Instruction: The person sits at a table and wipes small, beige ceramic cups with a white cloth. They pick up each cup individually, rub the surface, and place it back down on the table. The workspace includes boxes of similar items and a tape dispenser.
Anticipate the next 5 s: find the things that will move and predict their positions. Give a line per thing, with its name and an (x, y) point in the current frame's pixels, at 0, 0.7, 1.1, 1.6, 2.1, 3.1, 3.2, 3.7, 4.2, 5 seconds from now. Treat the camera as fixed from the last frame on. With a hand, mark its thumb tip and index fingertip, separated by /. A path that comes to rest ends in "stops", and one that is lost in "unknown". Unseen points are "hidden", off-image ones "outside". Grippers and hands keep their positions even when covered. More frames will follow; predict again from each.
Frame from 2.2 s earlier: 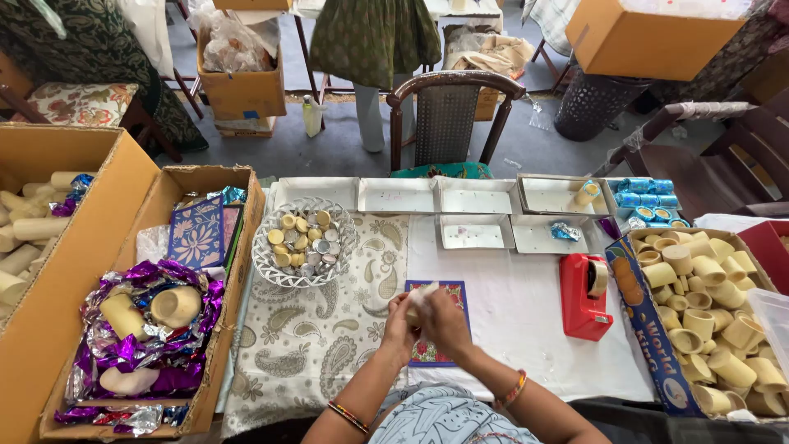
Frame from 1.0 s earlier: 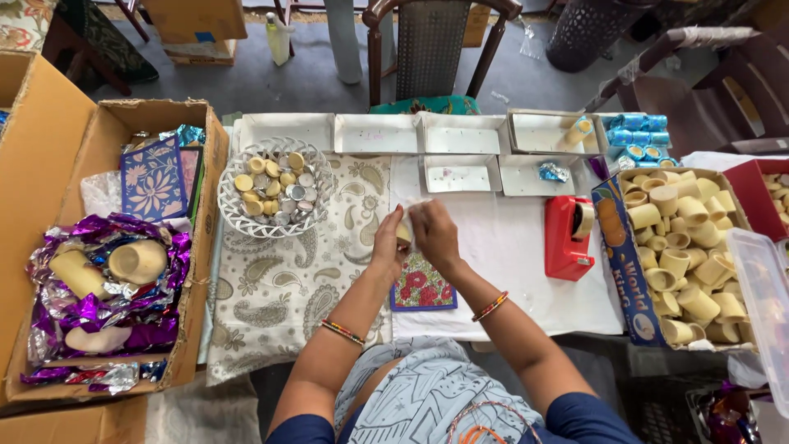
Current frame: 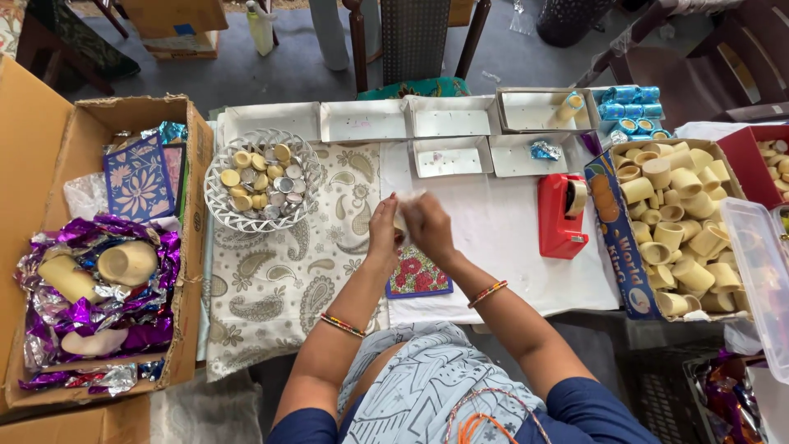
small beige cup: (399, 222) (400, 229) (401, 214) (395, 218) (414, 218) (404, 219) (399, 213) (400, 208) (401, 228) (408, 240)
white wiping cloth: (409, 201) (402, 209) (418, 207) (403, 206) (429, 214) (426, 200) (421, 207) (424, 208) (412, 198) (433, 258)
left hand: (393, 199)/(400, 198) (392, 202)/(402, 198) (390, 199)/(400, 203) (389, 204)/(389, 214) (407, 218)/(408, 221) (398, 219)/(397, 205) (394, 214)/(391, 201) (398, 212)/(393, 197) (417, 236)/(404, 217) (421, 251)/(417, 231)
right hand: (404, 206)/(410, 209) (398, 219)/(407, 218) (414, 195)/(416, 195) (403, 226)/(404, 209) (422, 207)/(427, 202) (420, 204)/(423, 201) (416, 212)/(418, 208) (420, 209)/(421, 206) (403, 213)/(406, 200) (411, 214)/(406, 229)

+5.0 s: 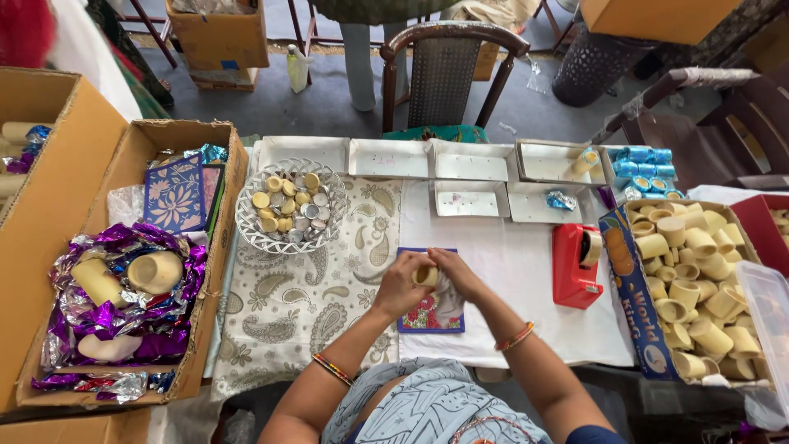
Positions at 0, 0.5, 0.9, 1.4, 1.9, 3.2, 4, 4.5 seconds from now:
small beige cup: (424, 275) (421, 263) (426, 262) (432, 261) (409, 263) (421, 260) (405, 265) (431, 284)
white wiping cloth: (446, 296) (442, 281) (429, 252) (446, 290) (418, 244) (438, 278) (417, 255) (423, 254)
left hand: (436, 288)/(434, 267) (431, 267)/(419, 252) (418, 257)/(414, 256) (428, 260)/(416, 254) (415, 253)/(416, 255) (431, 265)/(420, 249) (411, 257)/(402, 263) (426, 266)/(426, 273)
right hand: (429, 250)/(422, 265) (435, 245)/(428, 251) (428, 274)/(432, 252) (450, 251)/(431, 262) (433, 261)/(425, 238) (433, 240)/(424, 247) (426, 265)/(420, 263) (441, 255)/(432, 257)

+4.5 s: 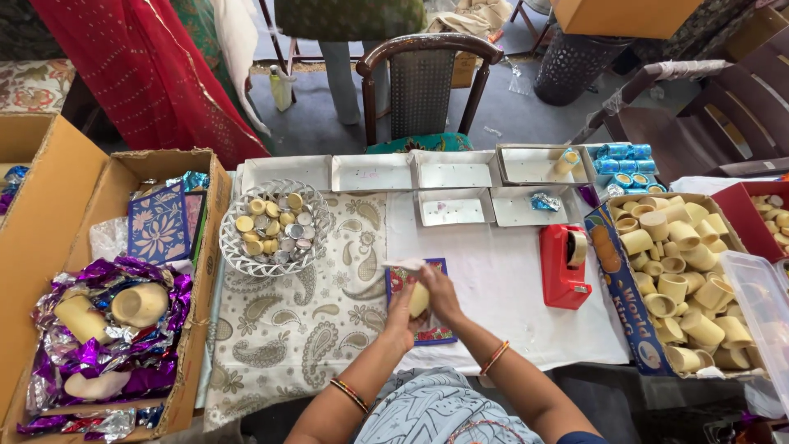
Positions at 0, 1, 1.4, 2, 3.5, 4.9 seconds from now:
small beige cup: (418, 298) (417, 287) (418, 289) hidden hidden (400, 273)
white wiping cloth: (407, 269) (427, 271) (433, 268) (419, 287) (396, 261) (413, 264)
left hand: (411, 281)/(413, 287) (404, 275)/(407, 275) (417, 280)/(416, 274) (405, 271)/(412, 270) (385, 248)/(393, 249) (392, 259)/(394, 254)
right hand: (425, 269)/(417, 271) (425, 267)/(426, 261) (428, 263)/(430, 259) (408, 294)/(418, 281) (394, 269)/(397, 251) (409, 272)/(418, 254)

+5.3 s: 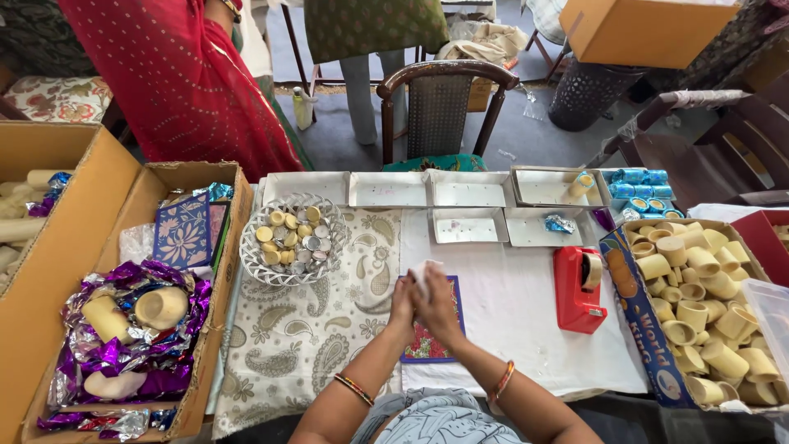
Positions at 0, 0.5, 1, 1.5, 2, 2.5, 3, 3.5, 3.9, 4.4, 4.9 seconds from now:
small beige cup: hidden hidden hidden hidden (411, 293) (414, 298) (417, 302) (415, 305) (414, 307) (422, 306) (418, 293)
white wiping cloth: (423, 275) (429, 293) (416, 284) (417, 290) (425, 284) (422, 283) (433, 282) (414, 291) (424, 284) (433, 287) (430, 277)
right hand: (413, 287)/(426, 266) (426, 285)/(427, 272) (421, 295)/(415, 283) (417, 314)/(416, 291) (422, 288)/(420, 278) (424, 306)/(423, 292) (425, 277)/(429, 276) (410, 296)/(411, 286) (416, 281)/(425, 281) (427, 274)/(431, 280) (422, 271)/(424, 272)

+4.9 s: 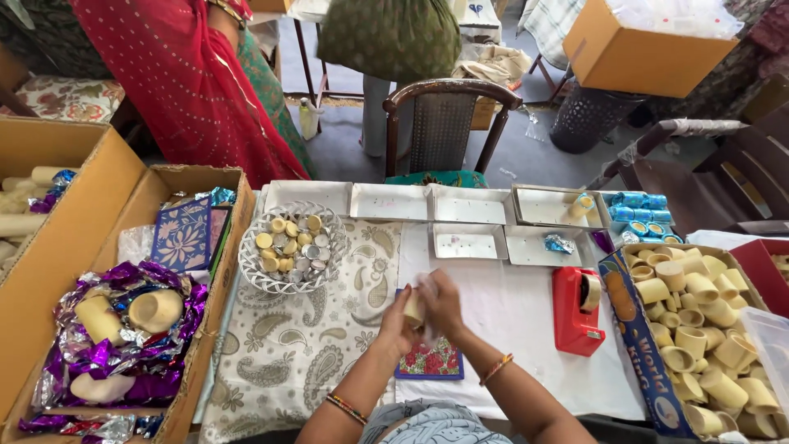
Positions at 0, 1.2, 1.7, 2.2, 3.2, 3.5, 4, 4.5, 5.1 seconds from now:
small beige cup: (415, 306) hidden (417, 312) (417, 316) (419, 328) (416, 325) (418, 316) hidden hidden
white wiping cloth: (428, 291) (413, 302) (438, 283) (431, 290) (427, 298) (428, 299) (437, 286) (423, 294) (408, 303)
left hand: (406, 288)/(418, 291) (405, 296)/(422, 292) (407, 289)/(420, 297) (407, 292)/(417, 297) (413, 301)/(426, 309) (410, 300)/(421, 304) (409, 292)/(424, 303) (410, 284)/(408, 293) (398, 296)/(416, 295)
right hand: (420, 285)/(422, 286) (403, 311)/(411, 303) (434, 281)/(435, 282) (424, 285)/(430, 287) (413, 294)/(427, 301) (415, 292)/(428, 301) (433, 277)/(435, 286) (415, 292)/(425, 294) (397, 314)/(408, 306)

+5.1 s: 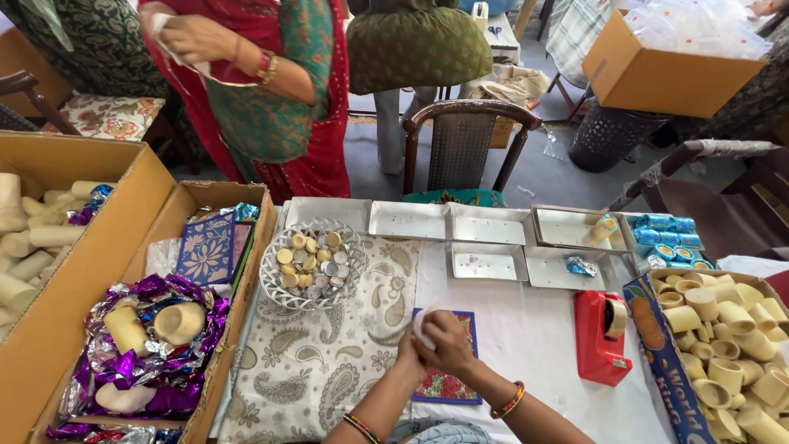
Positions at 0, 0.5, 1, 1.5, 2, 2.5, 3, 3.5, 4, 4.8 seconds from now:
small beige cup: hidden hidden (429, 336) (430, 334) (433, 332) (437, 330) (435, 326) (447, 335) (437, 311) (436, 319)
white wiping cloth: (424, 327) (429, 328) (437, 321) (440, 318) (438, 323) (461, 304) (448, 322) (458, 306) (458, 326) (444, 335)
left hand: (413, 318)/(431, 318) (416, 316)/(434, 324) (425, 314)/(436, 321) (424, 312)/(428, 316) (426, 313)/(430, 321) (431, 314)/(435, 319) (447, 342)/(438, 309) (461, 357)/(450, 320) (451, 319)/(430, 294) (443, 326)/(428, 310)
right hand: (413, 338)/(424, 330) (422, 332)/(432, 327) (430, 320)/(438, 314) (433, 310)/(433, 309) (430, 317)/(436, 314) (455, 294)/(457, 298) (446, 301)/(445, 307) (458, 288)/(454, 296) (467, 294)/(449, 297) (458, 306)/(454, 308)

